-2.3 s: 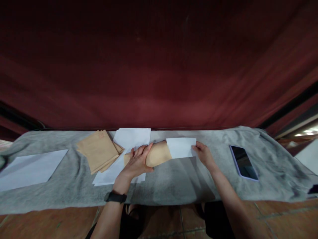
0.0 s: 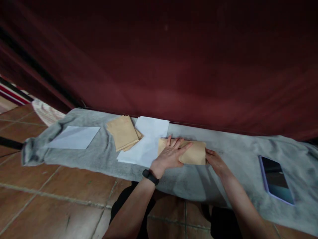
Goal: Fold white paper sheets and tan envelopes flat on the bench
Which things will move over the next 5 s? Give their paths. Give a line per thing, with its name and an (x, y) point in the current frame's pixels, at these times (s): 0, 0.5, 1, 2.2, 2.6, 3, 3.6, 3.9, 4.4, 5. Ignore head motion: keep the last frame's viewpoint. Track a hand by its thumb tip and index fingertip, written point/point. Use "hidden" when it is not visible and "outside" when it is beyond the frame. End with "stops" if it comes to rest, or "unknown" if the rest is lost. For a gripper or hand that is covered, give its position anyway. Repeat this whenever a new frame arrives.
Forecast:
left hand: (182, 164)/(191, 144) (190, 165)/(199, 153) (192, 163)/(204, 159) (184, 161)/(195, 152) (184, 162)/(192, 149) (187, 166)/(192, 150) (191, 162)/(193, 150) (191, 163)/(193, 150) (192, 163)/(194, 151) (200, 162)/(201, 150)
right hand: (197, 152)/(195, 152) (198, 152)/(197, 152) (201, 154)/(200, 154) (204, 159)/(203, 162) (205, 160)/(202, 162) (204, 160)/(201, 162) (205, 157)/(202, 160) (205, 156)/(203, 159) stops

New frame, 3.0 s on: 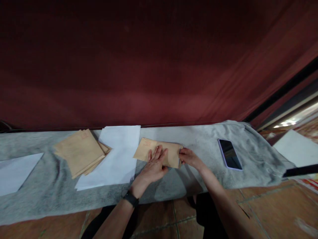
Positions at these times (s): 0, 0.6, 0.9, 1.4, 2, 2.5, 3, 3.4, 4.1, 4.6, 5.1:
tan envelope: (157, 153) (157, 152) (157, 152) (157, 152) (157, 152) (158, 151) (157, 151) (158, 152) (159, 153) (159, 153) (168, 144)
left hand: (164, 168)/(167, 151) (167, 163)/(167, 150) (167, 164)/(168, 151) (168, 163)/(168, 151) (175, 160)/(174, 149) (175, 158)/(175, 148) (173, 157)/(173, 147) (175, 159)/(176, 149) (155, 147)/(148, 139) (171, 161)/(167, 149) (171, 167)/(174, 156)
right hand: (179, 157)/(176, 160) (179, 154)/(177, 157) (179, 153)/(178, 156) (179, 153)/(178, 155) (180, 153)/(178, 154) (180, 156)/(178, 157) (181, 160)/(178, 164) (182, 153)/(178, 154) (175, 155)/(173, 147) (175, 150)/(173, 145) (181, 152)/(183, 154)

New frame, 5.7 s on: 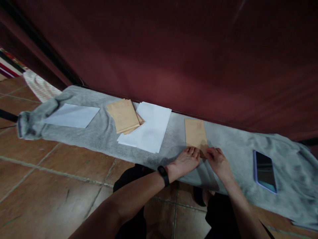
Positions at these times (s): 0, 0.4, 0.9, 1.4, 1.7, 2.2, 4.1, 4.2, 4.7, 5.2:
tan envelope: (196, 137) (196, 137) (196, 137) (197, 138) (196, 136) (196, 137) (197, 136) (198, 136) (204, 135) (194, 139)
left hand: (195, 158)/(199, 154) (196, 157)/(198, 156) (203, 175)/(204, 159) (202, 176)/(200, 157) (198, 175)/(195, 155) (190, 163)/(190, 152) (196, 148)/(193, 149) (196, 152)/(193, 152) (196, 145)/(193, 143) (189, 150)/(189, 141)
right hand: (208, 153)/(206, 152) (207, 155)/(206, 153) (206, 154)/(205, 150) (199, 162)/(197, 150) (201, 165)/(203, 152) (200, 163)/(204, 151) (201, 161)/(202, 150) (200, 161)/(200, 149) (213, 154)/(202, 145) (209, 162)/(206, 156)

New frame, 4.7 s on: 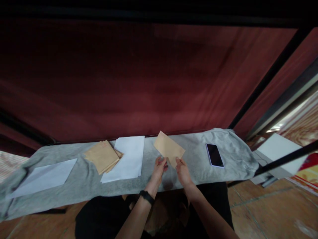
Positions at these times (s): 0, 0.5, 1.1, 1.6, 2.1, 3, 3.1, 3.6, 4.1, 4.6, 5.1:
left hand: (165, 158)/(164, 158) (164, 164)/(163, 157) (172, 157)/(171, 150) (172, 146)/(171, 140) (174, 164)/(174, 156) (176, 181)/(175, 169) (175, 181)/(175, 169) (175, 181)/(175, 169) (173, 179)/(174, 171) (172, 170)/(173, 162) (173, 153)/(172, 146)
right hand: (176, 160)/(170, 157) (179, 167)/(178, 163) (171, 174)/(169, 167) (171, 174)/(169, 166) (178, 172)/(174, 168) (163, 150)/(163, 144) (164, 147)/(164, 142) (167, 157)/(165, 150) (172, 168)/(168, 160) (176, 176)/(172, 167) (176, 174)/(172, 167)

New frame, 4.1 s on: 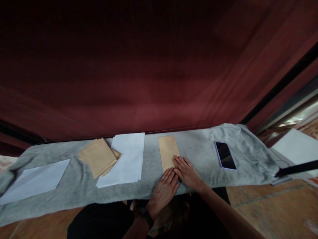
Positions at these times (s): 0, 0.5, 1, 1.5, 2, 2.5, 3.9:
left hand: (178, 184)/(179, 174) (177, 173)/(178, 163) (177, 152)/(176, 144) (173, 176)/(174, 165) (171, 180)/(173, 171) stops
right hand: (176, 171)/(172, 160) (181, 180)/(177, 169) (182, 178)/(177, 170) (183, 178)/(177, 170) (180, 176)/(176, 168) (180, 178)/(178, 168) (181, 179)/(180, 168)

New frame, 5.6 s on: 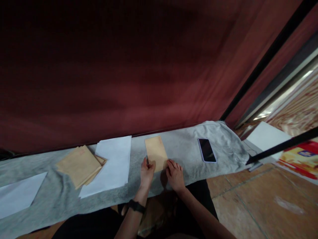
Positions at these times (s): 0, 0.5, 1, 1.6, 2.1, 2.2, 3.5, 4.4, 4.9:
tan envelope: hidden (167, 150) (183, 147) stops
white paper sheet: (113, 161) (113, 161) (113, 161) (113, 163) (123, 167) (139, 165) (153, 161) stops
right hand: (169, 170)/(166, 163) (178, 160)/(177, 158) (193, 155)/(194, 155) (176, 167)/(176, 158) (171, 167)/(169, 161) (165, 166)/(163, 163) (155, 170)/(153, 160) (162, 169)/(161, 159) (161, 169)/(160, 159)

